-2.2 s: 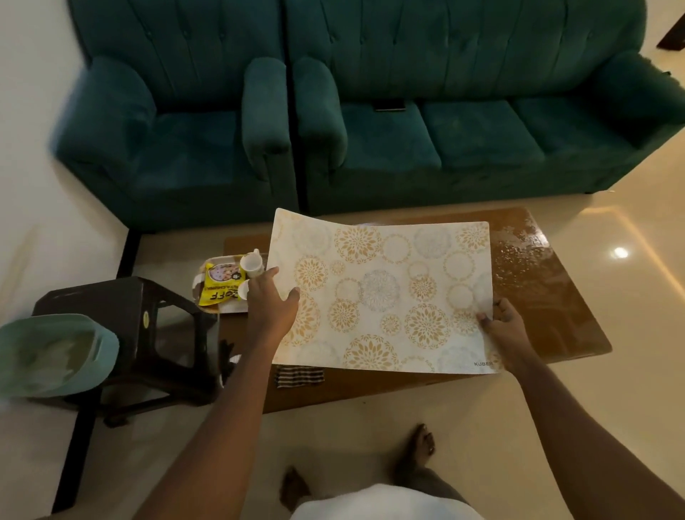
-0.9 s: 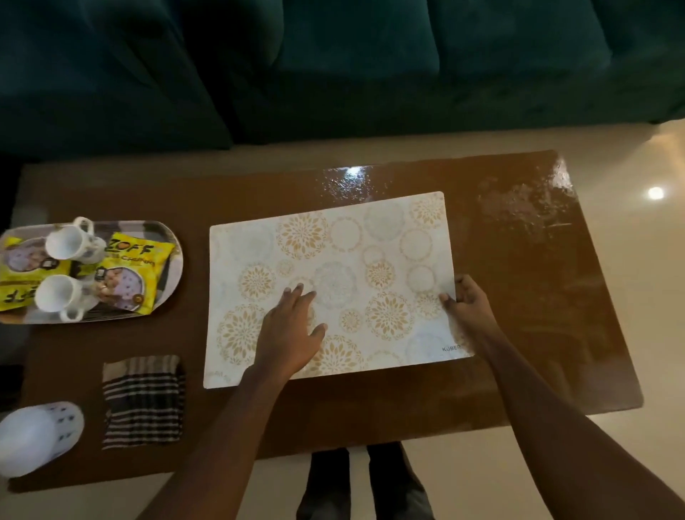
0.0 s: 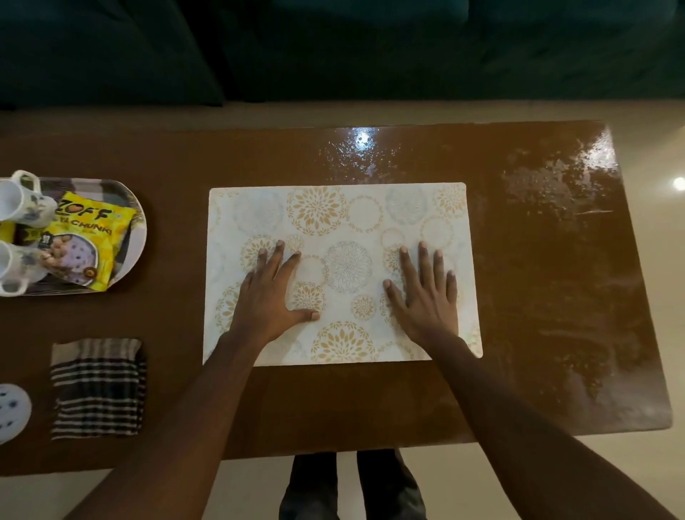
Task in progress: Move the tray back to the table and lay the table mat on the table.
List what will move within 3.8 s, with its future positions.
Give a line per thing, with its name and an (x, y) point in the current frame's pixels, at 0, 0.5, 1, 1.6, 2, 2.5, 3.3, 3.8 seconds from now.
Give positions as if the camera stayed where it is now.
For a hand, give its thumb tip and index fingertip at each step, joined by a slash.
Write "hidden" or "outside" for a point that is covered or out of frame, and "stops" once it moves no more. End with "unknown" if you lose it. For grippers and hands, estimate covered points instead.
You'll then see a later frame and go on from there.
tray with cups and yellow packets: (45, 237) (45, 237) (45, 237) (45, 237) (45, 237) (59, 235) (159, 236) (324, 258)
left hand: (321, 312)/(293, 249) (320, 310)/(294, 247) (322, 299)/(281, 242) (132, 274)/(102, 242) outside outside (53, 221)/(38, 219) (245, 251)/(210, 240)
right hand: (388, 283)/(407, 246) (390, 284)/(410, 249) (384, 279)/(402, 243) (202, 247)/(218, 227) (124, 221)/(142, 227) (136, 217)/(153, 213) (255, 218)/(266, 200) (422, 243)/(428, 223)

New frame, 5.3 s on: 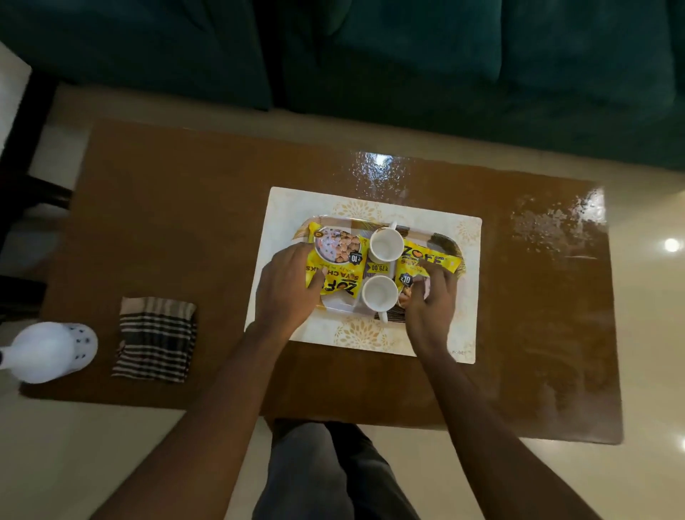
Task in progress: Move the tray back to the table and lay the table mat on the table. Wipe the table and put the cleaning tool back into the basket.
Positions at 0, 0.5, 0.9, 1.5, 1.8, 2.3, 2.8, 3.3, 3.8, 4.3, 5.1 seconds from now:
left hand: (324, 270)/(313, 246) (238, 289)/(220, 252) (23, 339)/(13, 283) outside outside outside (17, 386)/(35, 330) (241, 321)/(246, 287) (249, 332)/(249, 299) (252, 340)/(248, 300) (11, 394)/(29, 340)
right hand: (420, 277)/(419, 261) (312, 265)/(312, 251) (109, 323)/(119, 295) outside outside outside (122, 367)/(149, 343) (298, 306)/(309, 292) (300, 314)/(309, 296) (296, 319)/(306, 300) (116, 336)/(125, 307)

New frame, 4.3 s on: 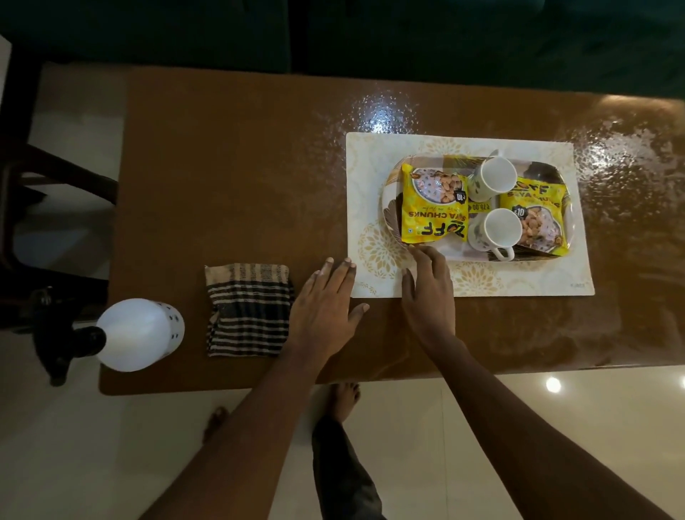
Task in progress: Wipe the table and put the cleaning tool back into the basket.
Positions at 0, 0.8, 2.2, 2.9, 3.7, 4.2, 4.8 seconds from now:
white spray bottle with black trigger: (128, 336) (128, 336) (127, 364) outside outside outside outside
black and beige checked cloth: (248, 310) (248, 310) (249, 350) (38, 404) outside outside outside
left hand: (367, 299)/(350, 258) (172, 367)/(163, 307) (122, 372)/(91, 328) outside unknown
right hand: (407, 272)/(413, 251) (239, 302)/(240, 270) (238, 394)/(210, 348) (32, 486)/outside outside outside outside

